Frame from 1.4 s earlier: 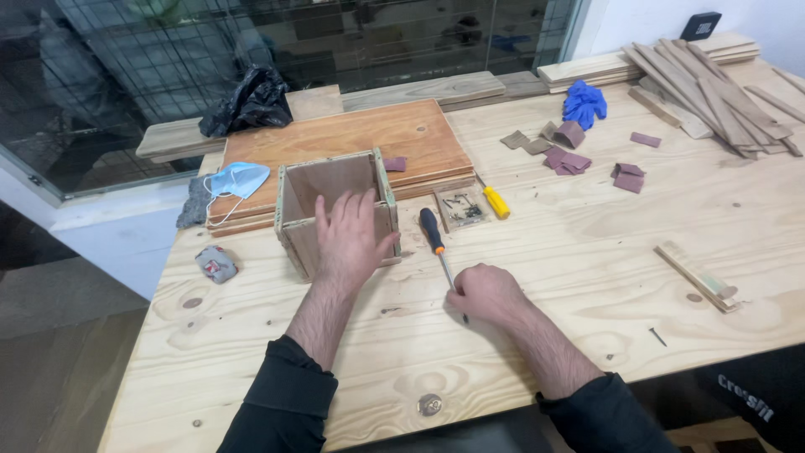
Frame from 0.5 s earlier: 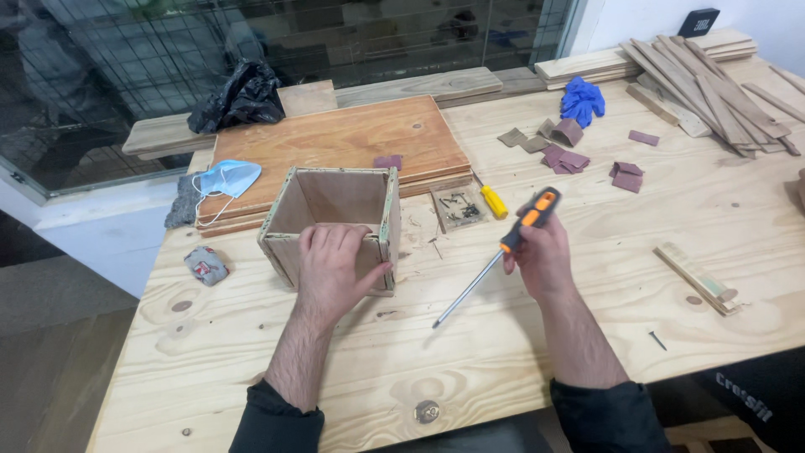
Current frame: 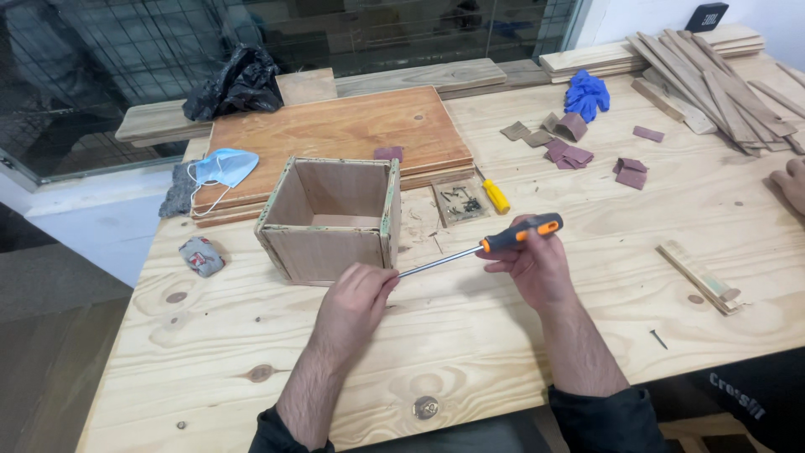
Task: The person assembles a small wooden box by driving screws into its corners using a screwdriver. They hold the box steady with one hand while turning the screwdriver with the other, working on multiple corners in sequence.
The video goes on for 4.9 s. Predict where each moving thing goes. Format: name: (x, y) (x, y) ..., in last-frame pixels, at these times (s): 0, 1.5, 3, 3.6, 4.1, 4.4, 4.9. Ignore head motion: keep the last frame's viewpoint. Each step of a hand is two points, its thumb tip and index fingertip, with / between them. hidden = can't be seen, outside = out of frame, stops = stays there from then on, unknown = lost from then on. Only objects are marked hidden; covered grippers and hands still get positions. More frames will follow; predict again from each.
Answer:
black and orange screwdriver: (481, 248) (497, 252) (502, 244) stops
left hand: (396, 281)/(399, 273) (340, 257)/(296, 220) stops
right hand: (533, 232)/(517, 229) (538, 250)/(533, 254) (547, 234)/(549, 252) (544, 251)/(544, 249) (542, 257)/(536, 243) (543, 256)/(544, 233) (535, 250)/(540, 231)

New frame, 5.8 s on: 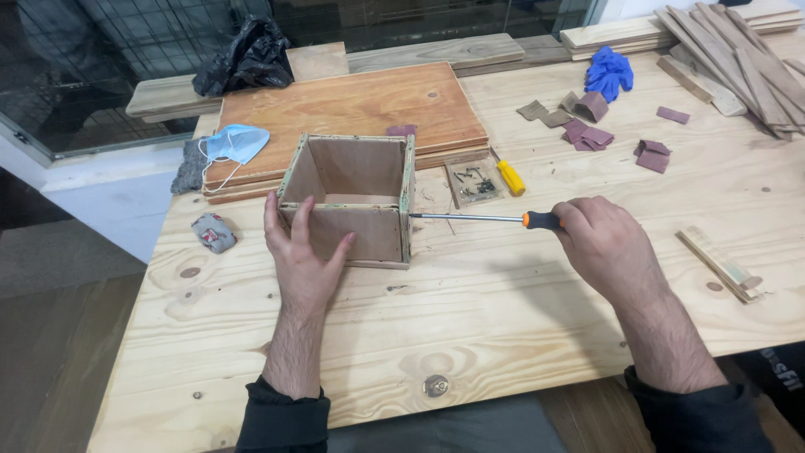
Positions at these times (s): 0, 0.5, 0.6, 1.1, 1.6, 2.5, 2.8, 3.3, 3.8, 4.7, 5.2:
black and orange screwdriver: (516, 219) (515, 222) (515, 220) (517, 219) (497, 236) (520, 222) stops
right hand: (558, 224)/(564, 214) (553, 232)/(559, 214) (557, 235)/(559, 206) (562, 232)/(562, 202) (538, 242)/(548, 225) (567, 232)/(566, 207) (565, 237)/(564, 209) (563, 241)/(573, 230) (559, 243)/(567, 224) stops

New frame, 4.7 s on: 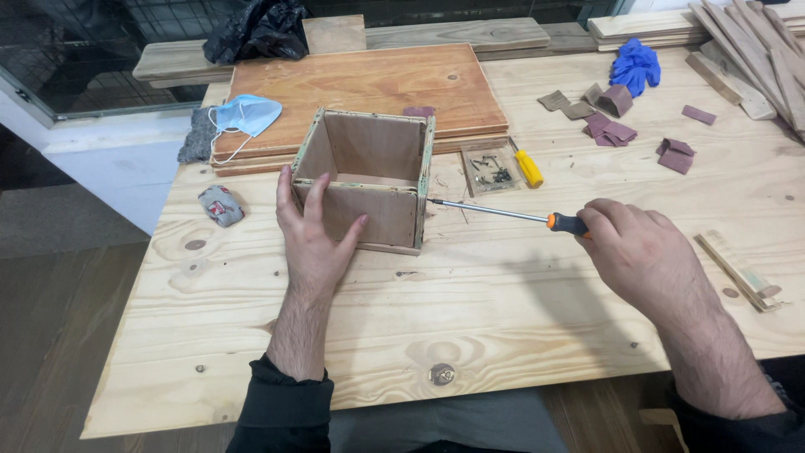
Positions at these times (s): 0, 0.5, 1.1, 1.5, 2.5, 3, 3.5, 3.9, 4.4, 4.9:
black and orange screwdriver: (540, 219) (541, 220) (541, 221) (543, 220) (542, 221) (544, 221) (543, 224) (540, 228) (542, 243) (470, 273)
right hand: (584, 236)/(591, 220) (583, 236)/(589, 218) (579, 236)/(587, 215) (581, 231)/(590, 223) (577, 235)/(582, 213) (575, 239)/(579, 213) (568, 233)/(578, 223) (558, 237)/(574, 232) (559, 249)/(571, 244) (487, 279)/(486, 261)

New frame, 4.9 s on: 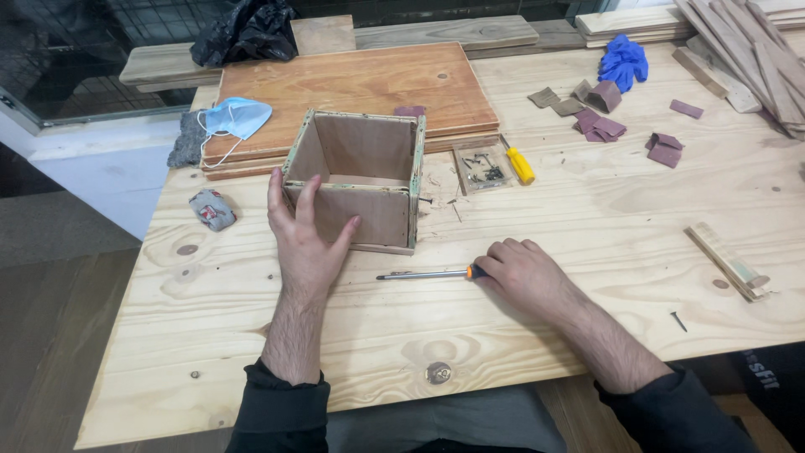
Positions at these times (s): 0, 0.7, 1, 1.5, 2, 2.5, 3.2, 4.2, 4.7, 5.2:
black and orange screwdriver: (463, 273) (457, 274) (457, 274) (457, 274) (457, 277) (496, 272) (507, 266) stops
small dark screw: (425, 200) (426, 200) (434, 193) (469, 225) stops
right hand: (481, 279)/(479, 260) (437, 197)/(431, 204) (443, 189)/(439, 203) (475, 226)/(474, 220) (484, 286)/(486, 262) (534, 284)/(529, 263) (550, 285)/(552, 267) (553, 284)/(557, 270) (554, 284)/(554, 271) (549, 288)/(547, 277)

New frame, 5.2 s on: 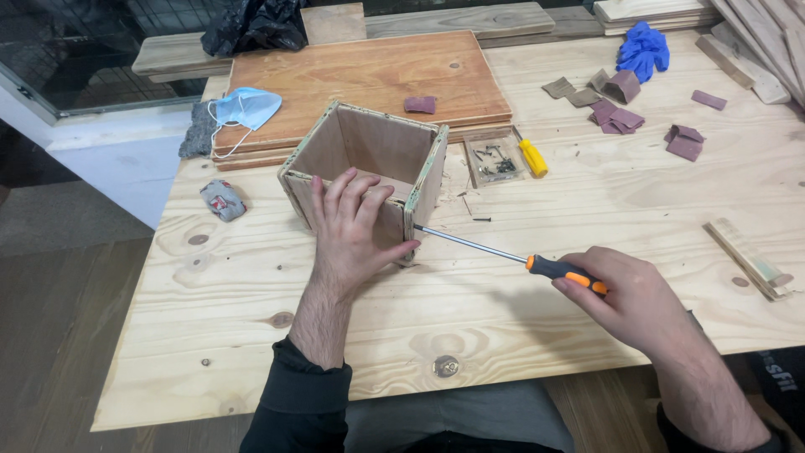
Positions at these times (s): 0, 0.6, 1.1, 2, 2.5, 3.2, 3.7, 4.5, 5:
black and orange screwdriver: (519, 259) (523, 250) (524, 247) stops
right hand: (562, 283)/(559, 273) (564, 272)/(572, 249) (564, 267)/(572, 249) (562, 271)/(573, 254) (564, 265)/(571, 247) (560, 266)/(565, 232) (563, 262)/(567, 233) (561, 262)/(572, 238) (563, 265)/(563, 233)

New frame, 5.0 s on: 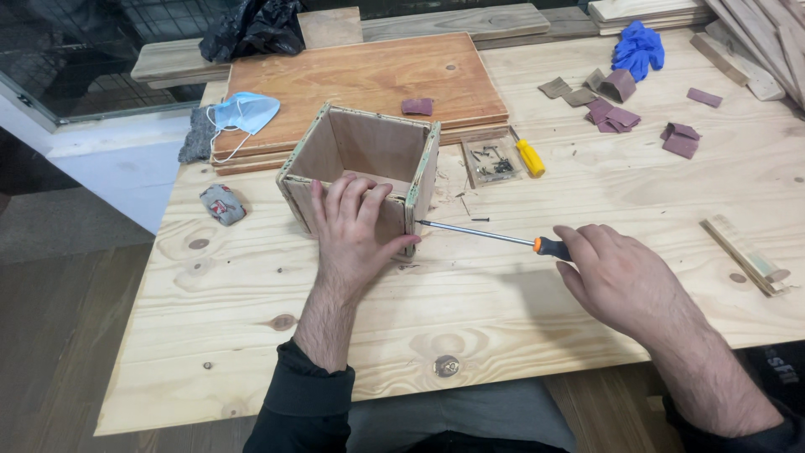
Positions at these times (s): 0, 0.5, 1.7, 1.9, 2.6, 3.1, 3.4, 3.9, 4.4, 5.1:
right hand: (561, 263)/(561, 231) (567, 262)/(562, 234) (577, 264)/(575, 256) (567, 268)/(567, 244) (570, 261)/(571, 253) (569, 259)/(573, 247) (566, 262)/(574, 237) (575, 269)/(573, 233) (571, 268)/(569, 239) (567, 259)/(574, 253)

